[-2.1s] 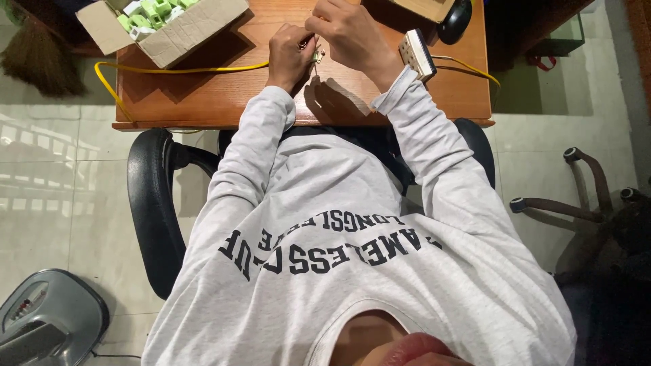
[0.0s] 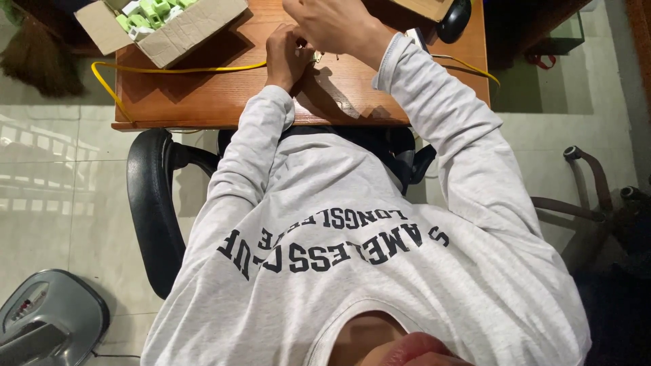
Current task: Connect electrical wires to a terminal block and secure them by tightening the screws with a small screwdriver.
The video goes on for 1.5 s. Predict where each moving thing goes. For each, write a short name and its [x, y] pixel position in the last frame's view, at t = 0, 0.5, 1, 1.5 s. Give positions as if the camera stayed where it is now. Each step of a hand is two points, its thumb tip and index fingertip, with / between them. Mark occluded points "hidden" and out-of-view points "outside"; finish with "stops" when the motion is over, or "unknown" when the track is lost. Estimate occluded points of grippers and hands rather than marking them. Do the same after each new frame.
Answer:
right hand: [303, 24]/[298, 9] [307, 36]/[297, 20] [303, 26]/[299, 22] [308, 42]/[302, 17]

